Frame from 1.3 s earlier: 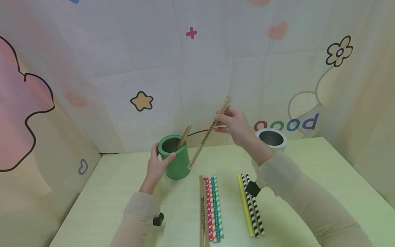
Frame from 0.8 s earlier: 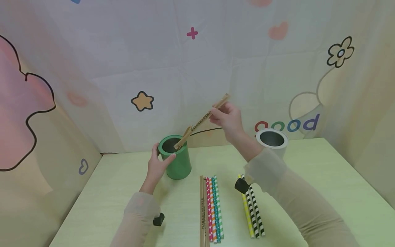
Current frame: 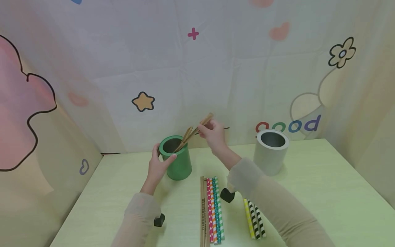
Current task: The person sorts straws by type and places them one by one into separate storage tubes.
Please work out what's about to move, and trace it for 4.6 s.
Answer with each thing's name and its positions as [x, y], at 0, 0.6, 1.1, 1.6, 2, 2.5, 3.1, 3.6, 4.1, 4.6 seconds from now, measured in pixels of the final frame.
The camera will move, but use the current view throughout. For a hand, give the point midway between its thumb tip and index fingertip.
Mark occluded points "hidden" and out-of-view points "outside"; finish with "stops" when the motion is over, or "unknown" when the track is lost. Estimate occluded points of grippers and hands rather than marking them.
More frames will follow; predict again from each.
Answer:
brown paper-wrapped straw: [188, 137] [184, 143] [183, 145] hidden hidden hidden hidden hidden hidden hidden
pink polka-dot straw: [210, 211] [210, 211] [210, 211] [210, 211] [210, 211] [210, 211] [210, 211] [219, 212] [224, 213] [227, 213]
orange-and-white striped straw: [213, 211] [213, 211] [213, 211] [213, 211] [213, 211] [213, 211] [213, 211] [222, 211] [228, 211] [235, 214]
teal patterned straw: [217, 211] [217, 211] [217, 211] [217, 211] [217, 211] [217, 211] [217, 211] [227, 211] [232, 211] [238, 214]
light green striped straw: [220, 208] [220, 208] [220, 208] [220, 208] [220, 208] [220, 208] [220, 208] [232, 209] [236, 210] [237, 188]
right hand: [200, 125] [193, 134] [189, 141] [189, 148] [193, 157] [195, 172] [198, 182] [204, 185] [208, 188] [207, 187]

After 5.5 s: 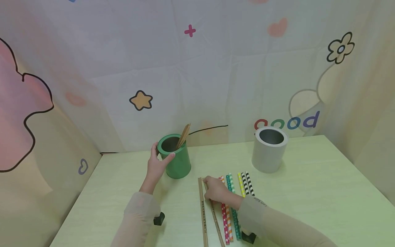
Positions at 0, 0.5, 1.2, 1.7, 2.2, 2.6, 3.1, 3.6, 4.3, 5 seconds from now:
brown paper-wrapped straw: [214, 213] [214, 211] [212, 181] [206, 144] [202, 122] [199, 120] [191, 129] [186, 137] [182, 142] hidden
right hand: [207, 183] [208, 181] [208, 151] [213, 122] [212, 107] [209, 110] [202, 120] [195, 127] [190, 135] [189, 148]

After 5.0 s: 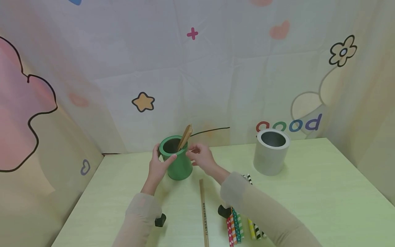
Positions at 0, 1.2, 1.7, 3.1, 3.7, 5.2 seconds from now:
brown paper-wrapped straw: [204, 215] [204, 215] [205, 216] [210, 216] [208, 211] [199, 123]
right hand: [190, 149] [201, 180] [201, 184] [202, 185] [202, 181] [211, 113]

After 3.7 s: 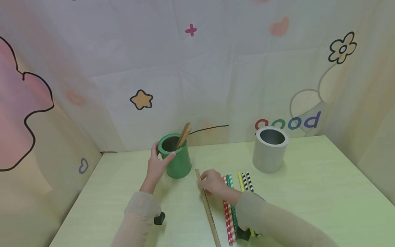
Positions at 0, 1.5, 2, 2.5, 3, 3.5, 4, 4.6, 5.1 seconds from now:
brown paper-wrapped straw: [207, 209] [198, 122] [193, 130] [188, 137] [183, 142] [181, 143] hidden hidden hidden
right hand: [201, 179] [210, 111] [206, 118] [198, 127] [190, 136] [186, 140] [192, 144] [212, 143] [241, 134]

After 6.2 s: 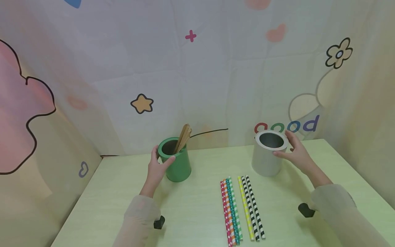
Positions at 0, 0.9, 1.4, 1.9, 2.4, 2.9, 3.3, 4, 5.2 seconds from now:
pink polka-dot straw: [225, 214] [225, 214] [225, 214] [225, 214] [225, 214] [225, 214] [225, 214] [226, 213] [216, 208]

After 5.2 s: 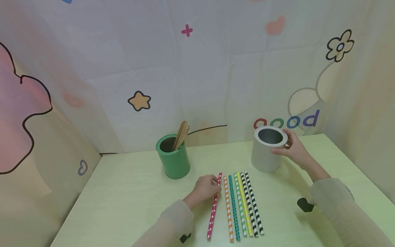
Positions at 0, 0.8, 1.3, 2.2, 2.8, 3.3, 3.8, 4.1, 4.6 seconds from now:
pink polka-dot straw: [215, 205] [216, 171] [207, 165] [202, 174] [201, 173] [200, 171] [209, 149] [217, 138] [228, 125]
orange-and-white striped straw: [228, 209] [224, 208] [218, 209] [212, 209] [208, 209] stops
teal patterned straw: [234, 207] [227, 208] [223, 208] [215, 208] [212, 208] stops
light green striped straw: [240, 204] [237, 204] [231, 205] [218, 205] stops
left hand: [221, 181] [217, 151] [208, 148] [204, 157] [203, 156] [202, 154] [208, 134] [213, 125] [220, 115]

